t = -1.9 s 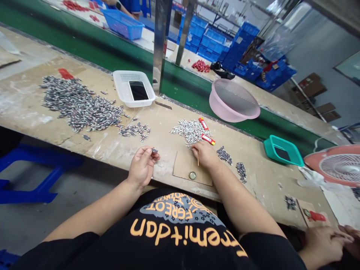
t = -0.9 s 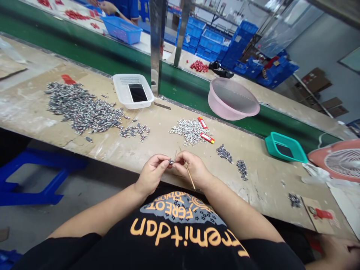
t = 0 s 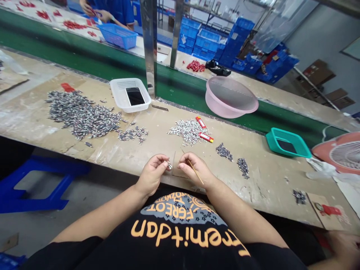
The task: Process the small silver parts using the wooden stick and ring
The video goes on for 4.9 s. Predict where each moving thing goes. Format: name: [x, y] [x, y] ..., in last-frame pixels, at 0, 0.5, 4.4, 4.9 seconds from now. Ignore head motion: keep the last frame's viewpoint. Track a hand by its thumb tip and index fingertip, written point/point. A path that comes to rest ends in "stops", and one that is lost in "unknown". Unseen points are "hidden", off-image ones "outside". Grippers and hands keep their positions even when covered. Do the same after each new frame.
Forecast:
thin wooden stick: [192, 167] [206, 171] [229, 186] [255, 181]
right hand: [180, 165]/[181, 164] [195, 167]/[195, 167] [224, 177]/[222, 176] [251, 173]/[250, 168]

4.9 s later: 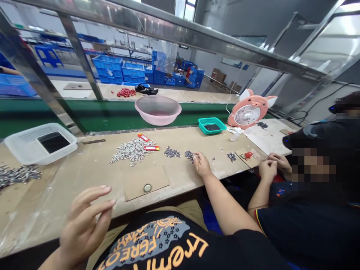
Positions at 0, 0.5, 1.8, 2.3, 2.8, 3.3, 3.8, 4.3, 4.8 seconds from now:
thin wooden stick: [198, 162] [178, 156] [151, 188] [163, 183] [164, 175] [162, 177] [157, 176] [155, 180] [155, 180]
small silver-grey part: hidden hidden hidden [118, 190] [122, 184] [129, 185] [135, 186] stops
small heap of dark grey parts: [190, 155] [174, 153] hidden hidden hidden hidden hidden hidden hidden
left hand: [110, 211]/[118, 202] [125, 197]/[132, 191] [131, 190]/[138, 190] [116, 190]/[118, 188] [120, 185]/[121, 183] [127, 184]/[128, 183] [133, 185]/[134, 185] stops
right hand: [193, 158]/[191, 154] [177, 150]/[174, 147] [147, 192]/[140, 191] [158, 188]/[153, 173] [157, 176]/[150, 171] [152, 180]/[149, 182] [148, 179]/[142, 184] [145, 182]/[138, 187] [145, 182]/[138, 186]

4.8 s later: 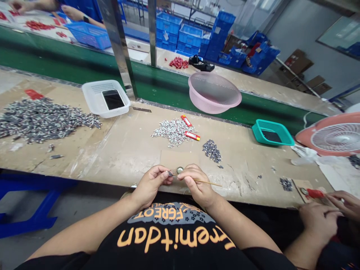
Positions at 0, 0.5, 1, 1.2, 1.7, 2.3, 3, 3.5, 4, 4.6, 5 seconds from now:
thin wooden stick: [199, 181] [197, 170] [176, 155] [174, 151] [176, 138] [159, 156] [158, 155] [159, 156] [154, 163] [156, 165] [159, 165]
small silver-grey part: [170, 174] [157, 163] [150, 159] [148, 159] [146, 159] [140, 158] [139, 158] [142, 155] [142, 155] [143, 156] [144, 158]
left hand: [169, 173]/[169, 173] [154, 163]/[155, 162] [146, 158]/[148, 158] [146, 158]/[148, 159] [143, 158]/[146, 158] [138, 157]/[138, 157] [137, 157]/[139, 159] [137, 155]/[139, 155] [140, 155]/[141, 154] [142, 157]/[142, 155] [143, 159]/[142, 157]
right hand: [187, 178]/[178, 178] [185, 160]/[179, 158] [170, 146]/[172, 148] [170, 145]/[172, 147] [168, 136]/[168, 138] [152, 152]/[150, 154] [148, 150]/[149, 151] [149, 151]/[147, 152] [147, 159]/[143, 159] [147, 159]/[144, 159] [146, 161]/[146, 159]

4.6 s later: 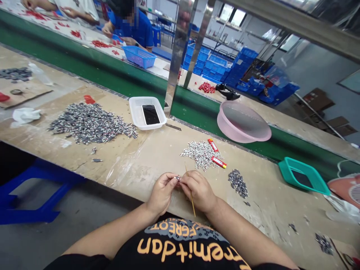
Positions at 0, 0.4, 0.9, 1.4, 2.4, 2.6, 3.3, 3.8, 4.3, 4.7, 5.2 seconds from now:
thin wooden stick: [191, 192] [195, 193] [195, 198] [223, 194] [223, 198] [222, 196] [223, 197] stops
small silver-grey part: [178, 178] [179, 181] [179, 187] hidden hidden hidden hidden hidden hidden hidden hidden
white plastic basket: [147, 113] [147, 113] [147, 113] [147, 113] [160, 168] [162, 172] [163, 173] [163, 173] [164, 172] [164, 172] [161, 176]
black smartphone: [151, 115] [151, 115] [151, 115] [151, 115] [164, 168] [165, 173] [168, 173] [167, 173] [168, 172] [169, 174] [165, 179]
left hand: [177, 179]/[176, 177] [177, 182]/[176, 179] [180, 190]/[178, 182] [135, 145]/[136, 143] [161, 199]/[162, 186] [163, 201]/[166, 184] [172, 181]/[175, 171] [170, 191]/[173, 179] [175, 202]/[176, 183] [162, 205]/[165, 201] [175, 181]/[179, 169]
right hand: [182, 184]/[178, 183] [181, 185]/[182, 183] [184, 190]/[184, 189] [211, 183]/[209, 179] [212, 187]/[210, 186] [211, 186]/[209, 184] [211, 187]/[209, 186] stops

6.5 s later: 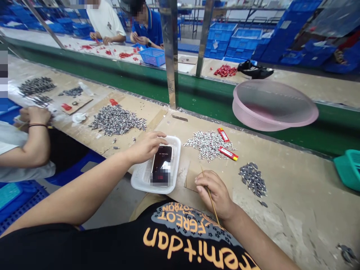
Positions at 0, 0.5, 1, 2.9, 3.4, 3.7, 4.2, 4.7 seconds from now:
thin wooden stick: [211, 198] [211, 195] [212, 193] [210, 188] [209, 186] stops
left hand: [158, 145]/[167, 145] [147, 170]/[157, 168] [151, 176]/[158, 172] unknown

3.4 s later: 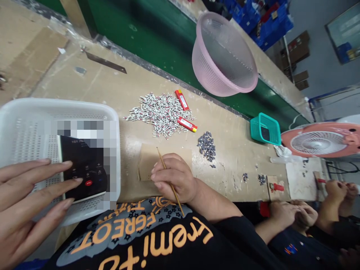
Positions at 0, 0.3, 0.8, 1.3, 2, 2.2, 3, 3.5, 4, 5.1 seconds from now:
thin wooden stick: [170, 182] [172, 182] [168, 183] [169, 181] [169, 182] [169, 179] [174, 186] [172, 187] [171, 190] [172, 187]
white plastic basket: [59, 157] [59, 157] [59, 157] [59, 157] [59, 157] [59, 157] [68, 168] stops
right hand: [156, 185]/[153, 182] [156, 184]/[154, 181] [158, 179]/[148, 180] [159, 180]/[148, 180] [159, 179]/[149, 180] [160, 179]/[150, 180] [161, 179]/[153, 180] [159, 179]/[152, 181] [157, 184]/[150, 185] [159, 179]/[152, 180]

